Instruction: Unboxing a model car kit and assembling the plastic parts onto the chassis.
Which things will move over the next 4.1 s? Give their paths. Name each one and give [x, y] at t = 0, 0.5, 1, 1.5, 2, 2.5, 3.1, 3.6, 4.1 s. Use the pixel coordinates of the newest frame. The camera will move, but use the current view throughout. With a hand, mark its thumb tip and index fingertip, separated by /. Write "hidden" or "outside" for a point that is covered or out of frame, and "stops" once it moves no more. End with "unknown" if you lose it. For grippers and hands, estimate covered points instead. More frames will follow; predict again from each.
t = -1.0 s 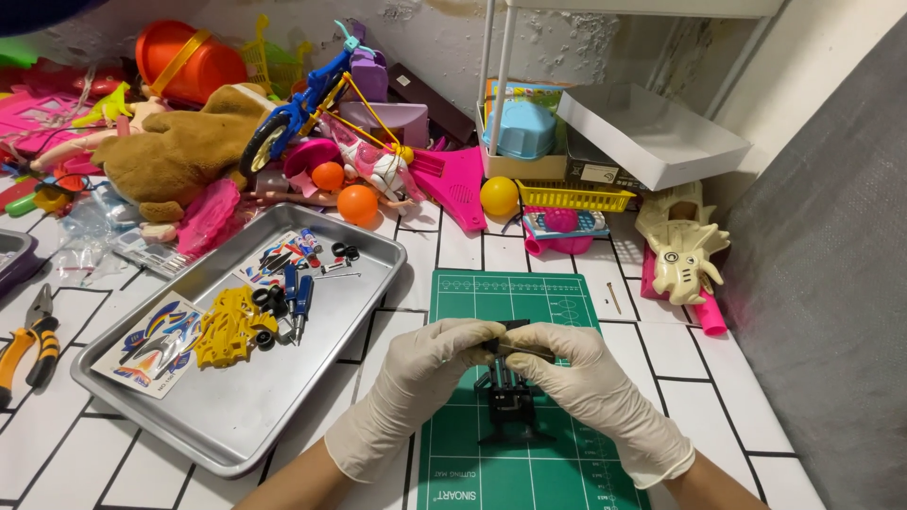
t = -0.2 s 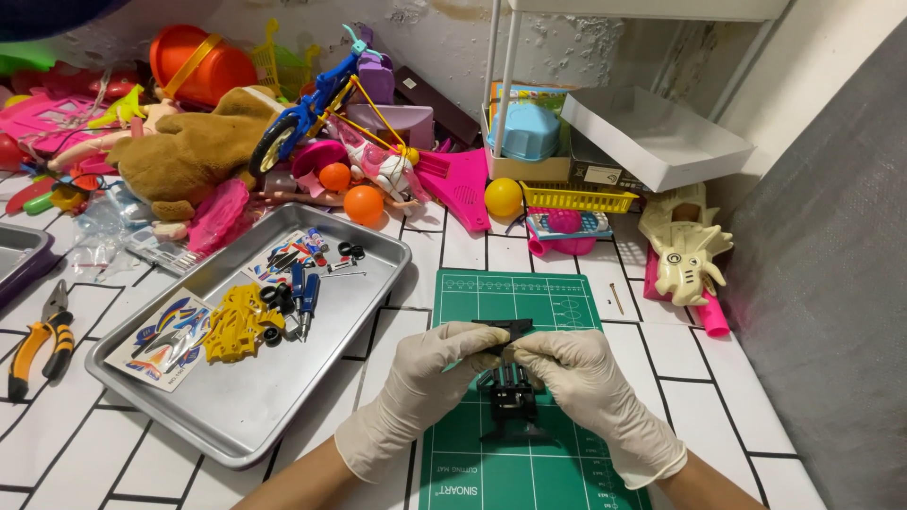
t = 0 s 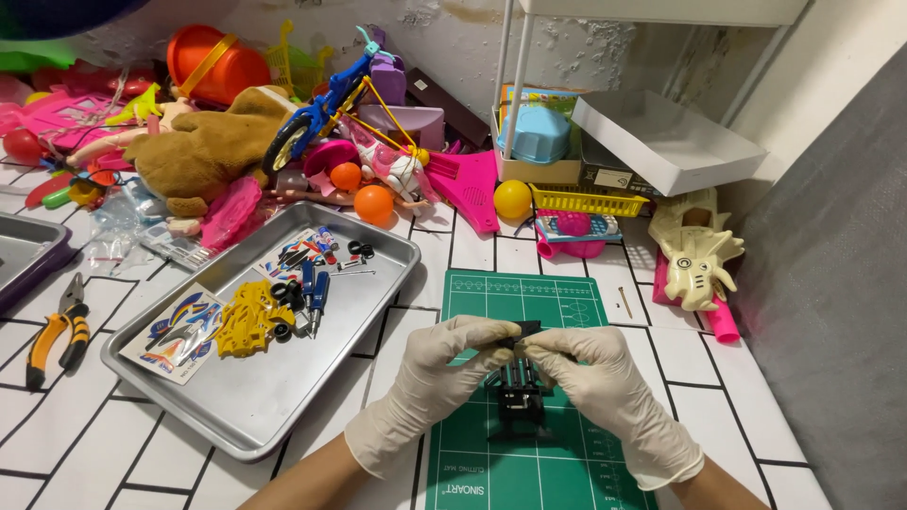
small black wheel: hidden hidden hidden hidden hidden [419, 297] [502, 342] [508, 352] [511, 360]
left hand: [509, 358]/[510, 330] [515, 357]/[512, 328] [518, 364]/[516, 325] [275, 303]/[307, 290] [267, 320]/[296, 307] [411, 310]/[424, 287] [496, 353]/[505, 325] [503, 366]/[507, 337] [508, 378]/[509, 344]
right hand: [527, 354]/[519, 350] [531, 347]/[527, 330] [528, 360]/[521, 343] [536, 337]/[530, 344] [525, 352]/[517, 350] [527, 346]/[526, 350] [522, 352]/[517, 353] [517, 359]/[512, 362] [518, 365]/[512, 368]

